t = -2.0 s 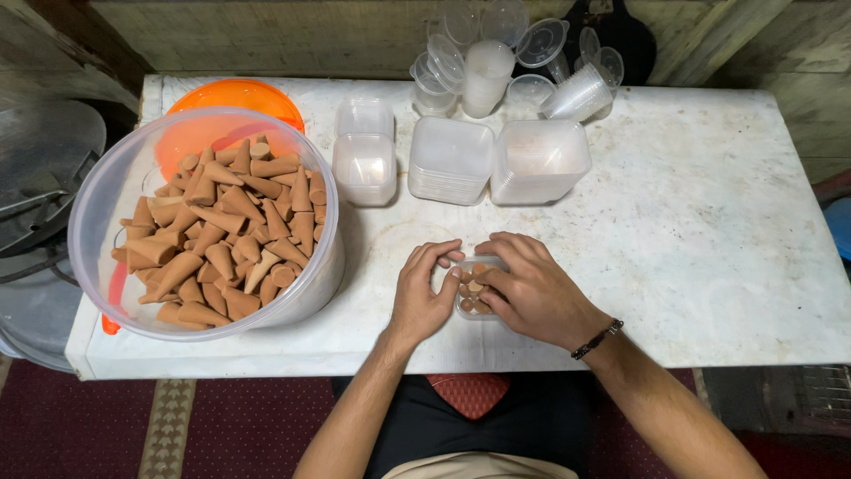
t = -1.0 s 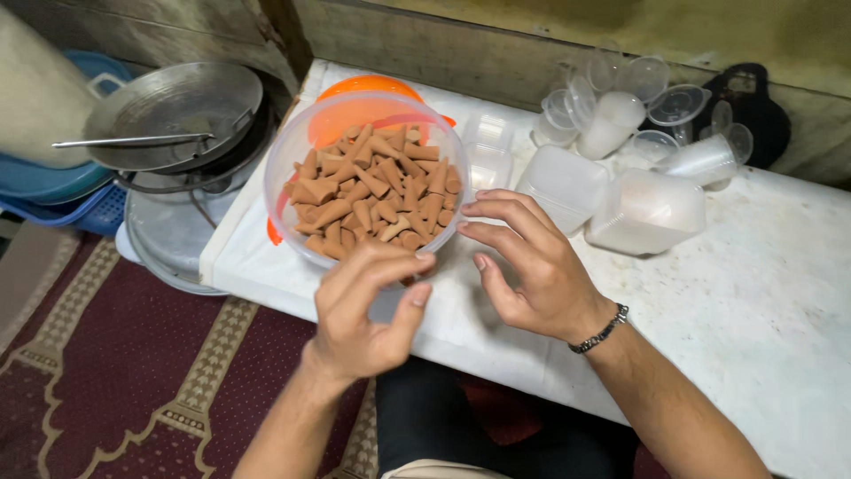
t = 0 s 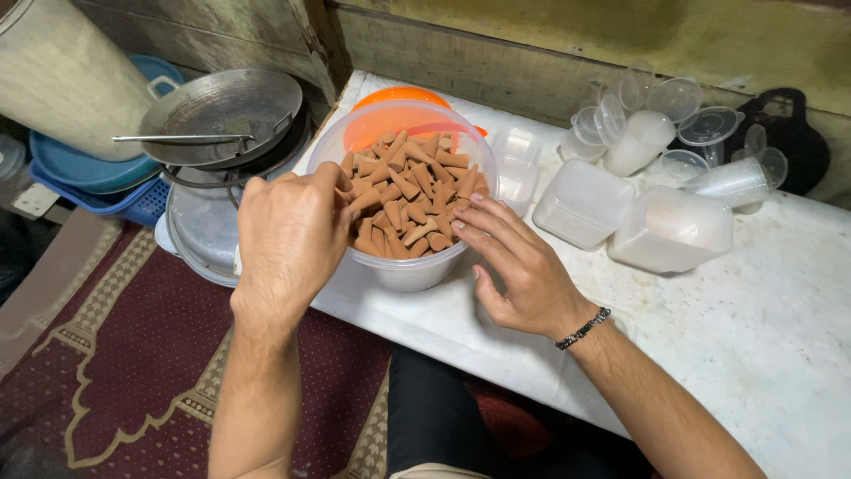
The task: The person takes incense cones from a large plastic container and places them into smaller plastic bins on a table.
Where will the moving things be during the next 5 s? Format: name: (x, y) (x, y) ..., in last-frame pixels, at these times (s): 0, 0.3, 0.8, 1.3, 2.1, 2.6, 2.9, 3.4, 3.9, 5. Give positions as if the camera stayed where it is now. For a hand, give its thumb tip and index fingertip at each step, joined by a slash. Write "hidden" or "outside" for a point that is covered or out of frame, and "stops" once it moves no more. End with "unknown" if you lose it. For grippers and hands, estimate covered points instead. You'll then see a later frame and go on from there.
brown incense cone: hidden (499, 259) (613, 326) (593, 323) (588, 337) hidden hidden hidden hidden hidden
left hand: (346, 216)/(342, 196) (488, 272)/(473, 258) (599, 329)/(589, 322) (580, 315)/(572, 303) (564, 308)/(575, 304) (563, 308)/(574, 303) (563, 308)/(574, 303) (562, 308)/(574, 302) (496, 310)/(513, 314) (417, 202)/(427, 185)
right hand: (474, 264)/(451, 228) (537, 293)/(548, 248) (632, 345)/(637, 324) (606, 334)/(606, 316) (585, 344)/(583, 331) (580, 343)/(570, 335) (591, 339)/(579, 326) (590, 343)/(581, 330) (538, 270)/(533, 247) (500, 259)/(492, 225)

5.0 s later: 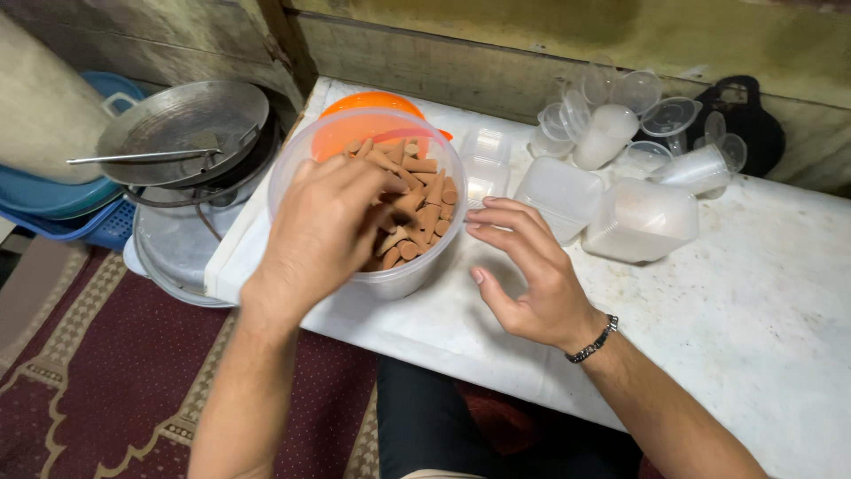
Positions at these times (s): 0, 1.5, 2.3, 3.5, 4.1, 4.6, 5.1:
left hand: (390, 211)/(397, 195) (548, 300)/(549, 261) (548, 301)/(552, 264) (550, 299)/(553, 265) (343, 200)/(356, 187) (376, 192)/(376, 179) (386, 184)/(370, 176)
right hand: (476, 265)/(465, 231) (585, 325)/(589, 312) (583, 328)/(585, 320) (591, 317)/(578, 305) (455, 261)/(421, 241) (459, 263)/(421, 242) (463, 266)/(423, 241)

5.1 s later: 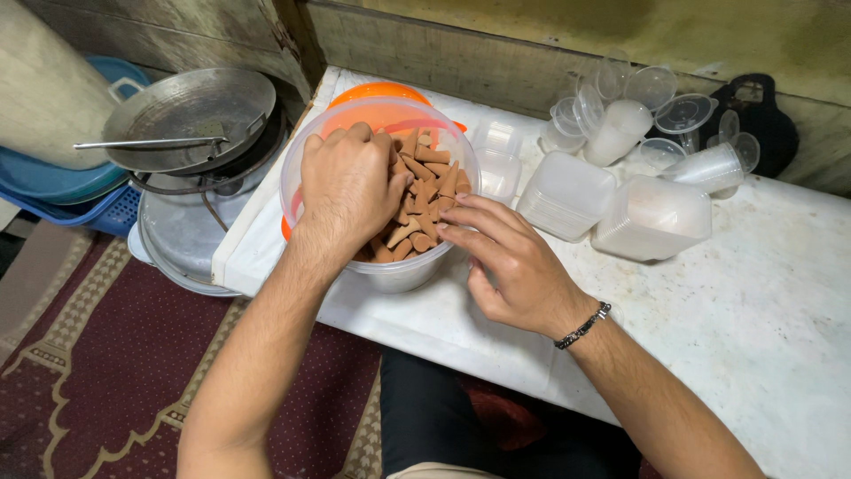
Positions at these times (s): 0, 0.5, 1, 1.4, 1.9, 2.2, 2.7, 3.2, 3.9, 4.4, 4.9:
brown incense cone: (448, 181) (448, 181) (448, 181) (448, 181) (448, 181) (448, 181) (448, 181) (448, 181) (448, 181) (498, 215) (555, 252)
left hand: (401, 175)/(385, 166) (427, 189)/(422, 168) (607, 325)/(614, 290) (606, 325)/(603, 289) (559, 312)/(564, 272) (558, 320)/(565, 270) (556, 320)/(565, 270) (556, 319)/(565, 269) (450, 222)/(456, 195) (447, 171)/(441, 158) (441, 169)/(452, 144)
right hand: (479, 259)/(440, 233) (497, 269)/(463, 240) (638, 322)/(641, 307) (622, 329)/(622, 323) (591, 337)/(590, 331) (583, 337)/(583, 336) (583, 336)/(581, 331) (590, 337)/(589, 330) (476, 269)/(468, 242) (454, 272)/(439, 241) (464, 298)/(451, 252)

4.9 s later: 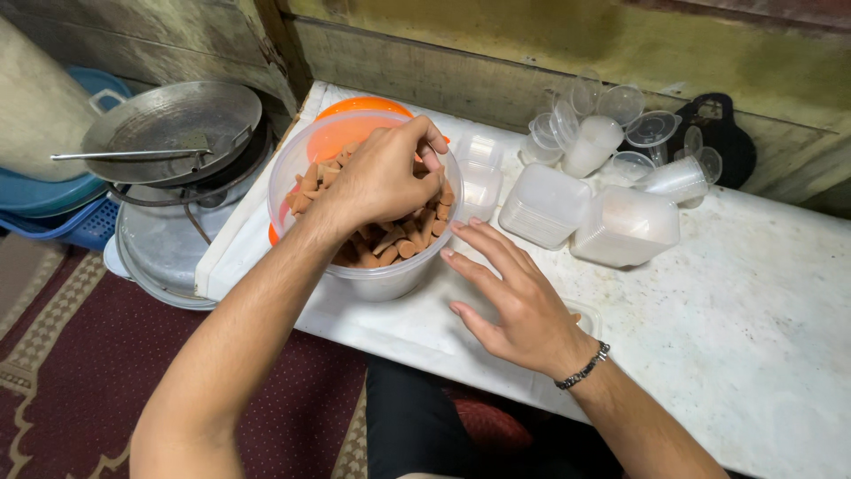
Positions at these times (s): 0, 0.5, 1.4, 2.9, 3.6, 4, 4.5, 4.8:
brown incense cone: (535, 257) (597, 296) (579, 346) hidden hidden hidden hidden hidden
left hand: (429, 178)/(439, 154) (580, 296)/(585, 277) (553, 337)/(565, 275) (555, 341)/(564, 276) (546, 313)/(551, 258) (404, 230)/(410, 193) (377, 197)/(377, 187) (403, 204)/(396, 190)
right hand: (453, 301)/(440, 256) (613, 316)/(623, 291) (593, 359)/(589, 346) (578, 342)/(576, 332) (561, 309)/(559, 296) (457, 251)/(435, 245) (458, 228)/(426, 219) (457, 228)/(429, 220)

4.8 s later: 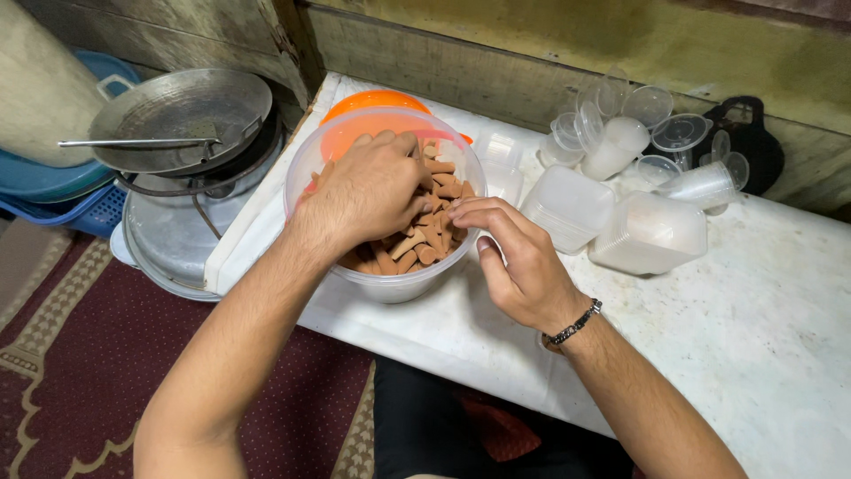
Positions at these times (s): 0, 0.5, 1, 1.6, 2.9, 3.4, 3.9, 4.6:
brown incense cone: hidden hidden (641, 320) (626, 325) (594, 324) hidden hidden hidden
left hand: (423, 205)/(416, 190) (430, 200)/(424, 195) (621, 314)/(624, 305) (579, 303)/(585, 280) (571, 315)/(580, 288) (554, 309)/(565, 279) (347, 166)/(357, 155) (369, 181)/(373, 183)
right hand: (484, 235)/(456, 226) (533, 247)/(517, 232) (644, 337)/(666, 314) (635, 341)/(639, 322) (603, 340)/(602, 323) (565, 303)/(561, 283) (458, 253)/(434, 246) (460, 254)/(439, 243)

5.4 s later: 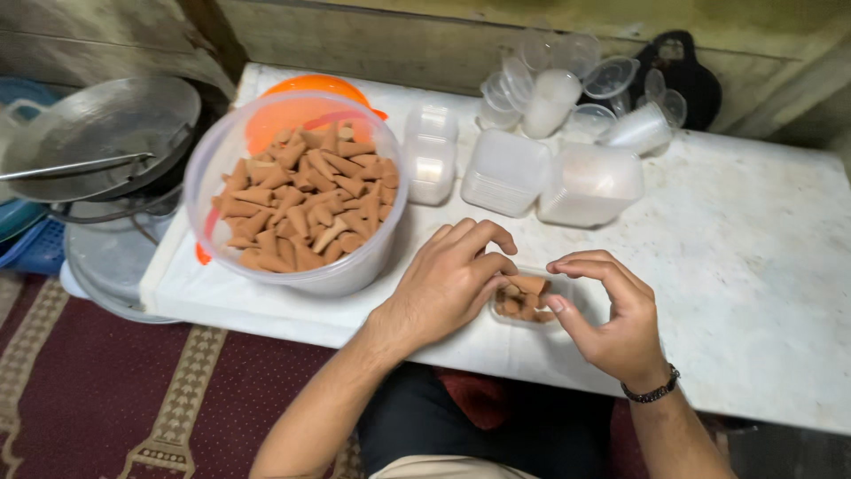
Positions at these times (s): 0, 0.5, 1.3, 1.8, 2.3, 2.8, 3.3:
brown incense cone: (529, 283) (580, 293) (543, 300) hidden hidden hidden hidden
left hand: (509, 280)/(502, 277) (555, 294)/(553, 271) (522, 291)/(525, 251) stops
right hand: (554, 292)/(557, 268) (592, 302)/(594, 285) (549, 310)/(550, 309) (551, 311)/(555, 308) (548, 309)/(553, 311) (551, 310)/(557, 307) (545, 305)/(550, 306)

